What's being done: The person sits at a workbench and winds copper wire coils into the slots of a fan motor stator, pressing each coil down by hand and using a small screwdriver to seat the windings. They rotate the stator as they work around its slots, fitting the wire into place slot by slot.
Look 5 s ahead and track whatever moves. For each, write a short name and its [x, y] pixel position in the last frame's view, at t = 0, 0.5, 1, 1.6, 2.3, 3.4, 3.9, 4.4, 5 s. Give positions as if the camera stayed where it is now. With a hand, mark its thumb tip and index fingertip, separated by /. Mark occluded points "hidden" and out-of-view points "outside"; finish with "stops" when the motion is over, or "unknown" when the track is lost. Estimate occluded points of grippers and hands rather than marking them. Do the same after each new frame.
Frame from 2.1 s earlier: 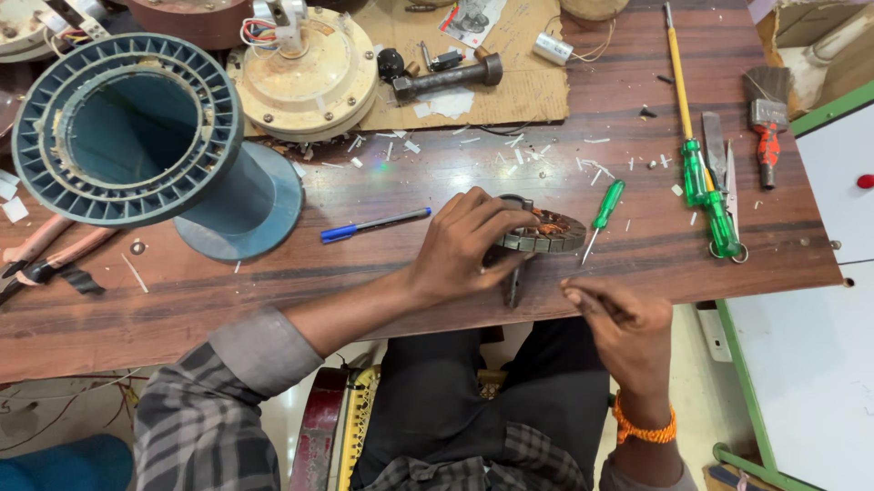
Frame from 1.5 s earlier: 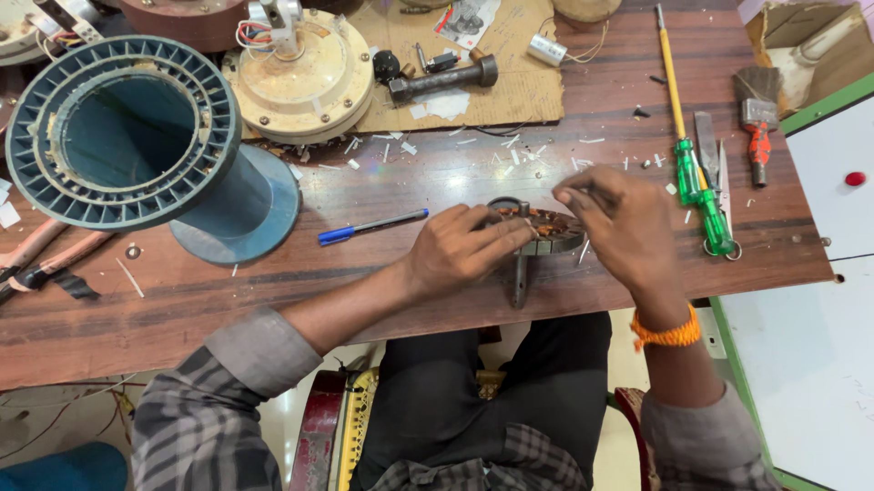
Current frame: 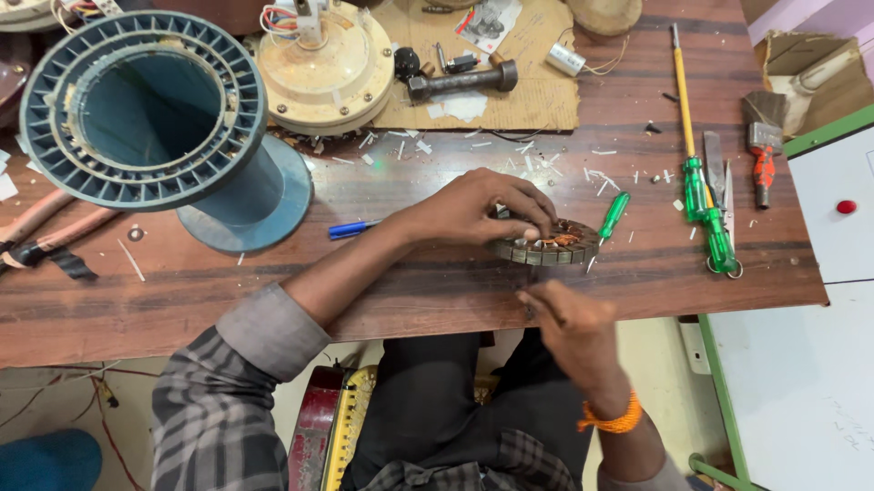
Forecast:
fan motor stator with copper windings: [545, 243] [552, 238] [548, 246] [539, 245] [514, 238] [526, 237] [533, 236] [535, 235] [535, 244]
blue ballpoint pen: [374, 224] [374, 224] [374, 224] [374, 224] [331, 216] [340, 217] stops
left hand: [535, 240]/[549, 231] [530, 261]/[549, 227] [537, 274]/[542, 239] [530, 275]/[517, 242] [451, 193]/[444, 148] [515, 264]/[529, 226] [518, 262]/[523, 228] [524, 257]/[523, 227] [543, 225]/[551, 220]
right hand: [524, 296]/[533, 294] [613, 285]/[611, 276] [582, 244]/[582, 236] [559, 181]/[571, 178] [520, 178]/[533, 172] [532, 297]/[536, 295] [577, 259]/[576, 251] [558, 186]/[563, 182] [559, 202]/[568, 194]

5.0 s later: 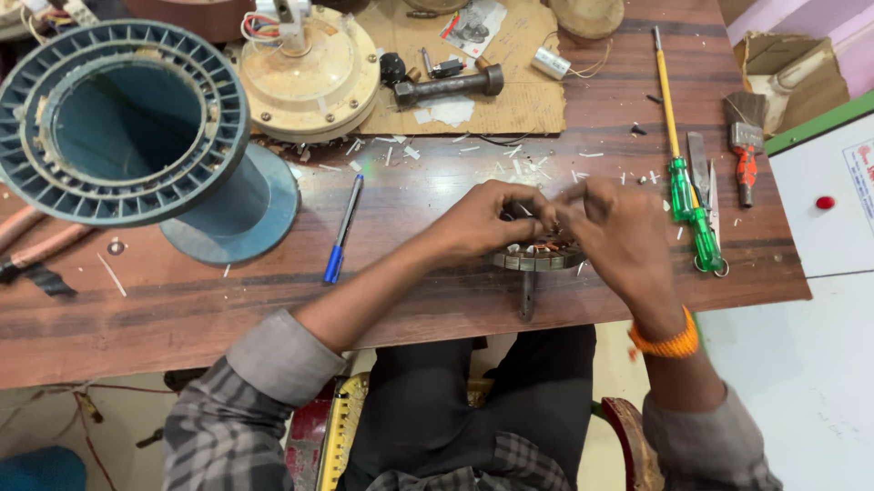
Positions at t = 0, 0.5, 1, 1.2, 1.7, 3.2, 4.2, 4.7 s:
left hand: [542, 232]/[549, 226] [532, 256]/[539, 238] [528, 278]/[541, 235] [525, 274]/[539, 234] [532, 270]/[527, 236] [519, 249]/[535, 229] [521, 270]/[535, 232] [521, 270]/[534, 231]
right hand: [558, 208]/[566, 200] [534, 293]/[532, 290] [589, 283]/[592, 274] [571, 257]/[582, 256] [547, 200]/[556, 192] [528, 296]/[527, 291] [579, 265]/[585, 258] [558, 207]/[564, 202]

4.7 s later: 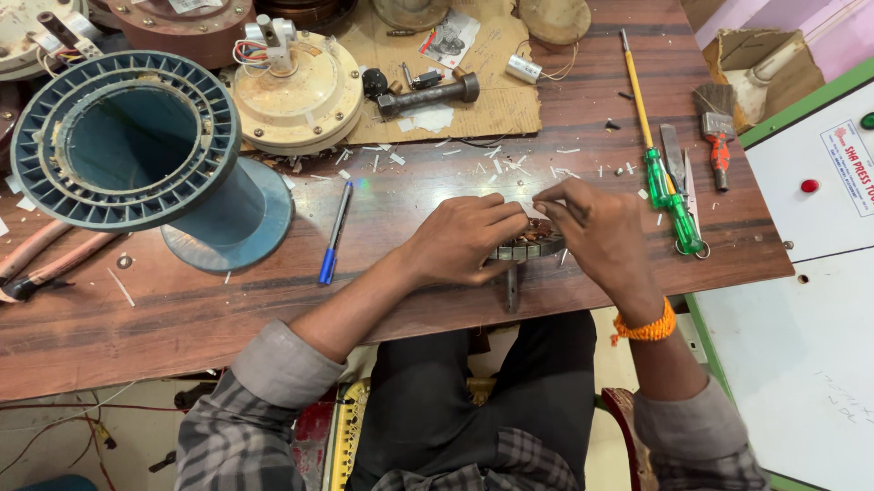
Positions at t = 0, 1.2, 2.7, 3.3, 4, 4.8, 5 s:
left hand: [510, 266]/[518, 228] [504, 240]/[521, 228] [530, 233]/[526, 208] [512, 253]/[526, 234] [507, 272]/[520, 241] [535, 233]/[525, 192] [528, 241]/[533, 232]
right hand: [539, 204]/[545, 199] [521, 280]/[526, 273] [522, 200]/[539, 194] [515, 301]/[525, 296] [561, 254]/[571, 252] [527, 196]/[543, 190] [533, 209]/[544, 204]

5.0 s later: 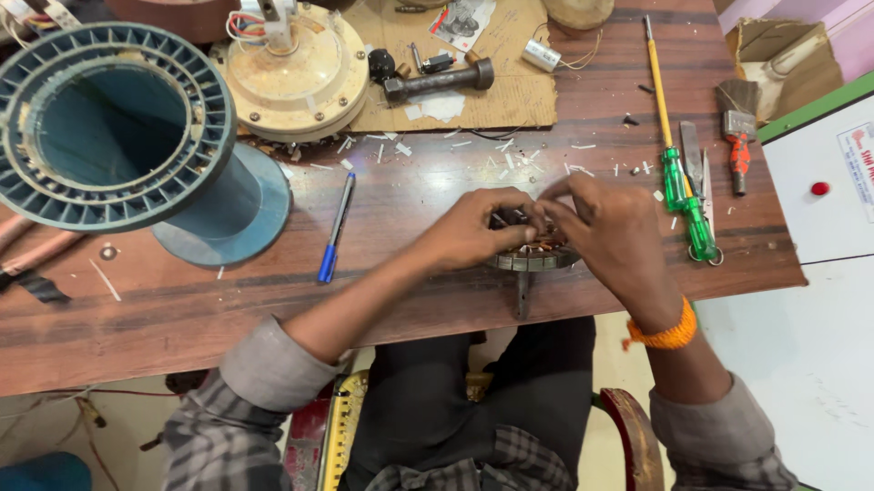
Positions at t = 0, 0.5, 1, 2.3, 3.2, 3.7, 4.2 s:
left hand: [535, 238]/[540, 228] [522, 243]/[539, 227] [525, 279]/[541, 235] [545, 237]/[543, 227] [525, 282]/[544, 232] [526, 273]/[535, 244] [530, 223]/[515, 197]
right hand: [542, 205]/[554, 200] [530, 275]/[545, 270] [567, 295]/[571, 290] [542, 191]/[560, 191] [562, 295]/[563, 290] [576, 251]/[580, 249] [538, 202]/[543, 193]

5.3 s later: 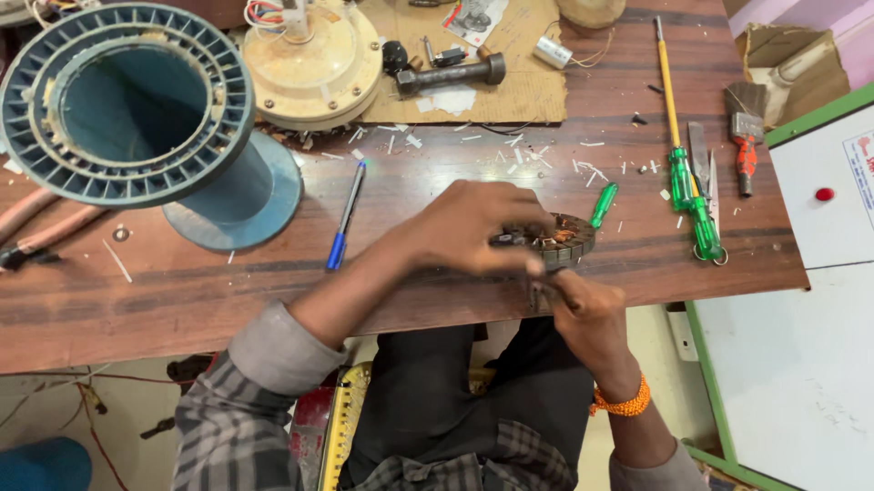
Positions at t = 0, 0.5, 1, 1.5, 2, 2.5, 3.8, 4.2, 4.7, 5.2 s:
fan motor stator with copper windings: [545, 241] [546, 239] [542, 239] [543, 239] [543, 240] [539, 244] [537, 236] [533, 238] [524, 241] [535, 236]
left hand: [532, 271]/[543, 231] [531, 258]/[541, 236] [534, 266]/[535, 235] [537, 263]/[531, 233] [539, 265]/[534, 232] [544, 229]/[546, 207] [526, 261]/[524, 231] [515, 254]/[522, 235] [526, 228]/[523, 194] [523, 234]/[539, 223]
right hand: [544, 282]/[545, 275] [581, 265]/[593, 259] [580, 248]/[593, 239] [579, 254]/[594, 247] [551, 204]/[567, 199] [535, 207]/[558, 204] [578, 274]/[571, 266] [554, 218]/[554, 213] [521, 200]/[545, 193] [529, 287]/[542, 278]

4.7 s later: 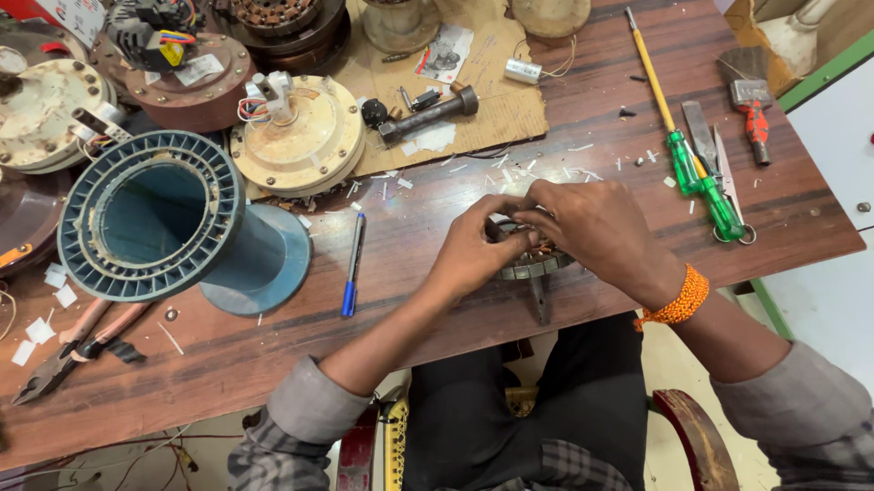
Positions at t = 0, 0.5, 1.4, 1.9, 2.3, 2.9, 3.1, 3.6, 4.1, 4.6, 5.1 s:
left hand: [533, 241]/[525, 209] [526, 249]/[539, 235] [530, 277]/[533, 238] [522, 243]/[505, 225] [533, 250]/[542, 231] [539, 293]/[545, 240] [538, 281]/[546, 245] [532, 275]/[537, 251] [546, 243]/[540, 210] [539, 251]/[552, 237] [541, 285]/[543, 250]
right hand: [517, 216]/[540, 205] [543, 300]/[555, 288] [564, 235]/[576, 225] [520, 203]/[534, 192] [531, 239]/[541, 226] [565, 300]/[571, 295] [607, 283]/[605, 271] [566, 226]/[572, 221] [531, 228]/[548, 213] [562, 292]/[565, 283] [611, 285]/[618, 276]

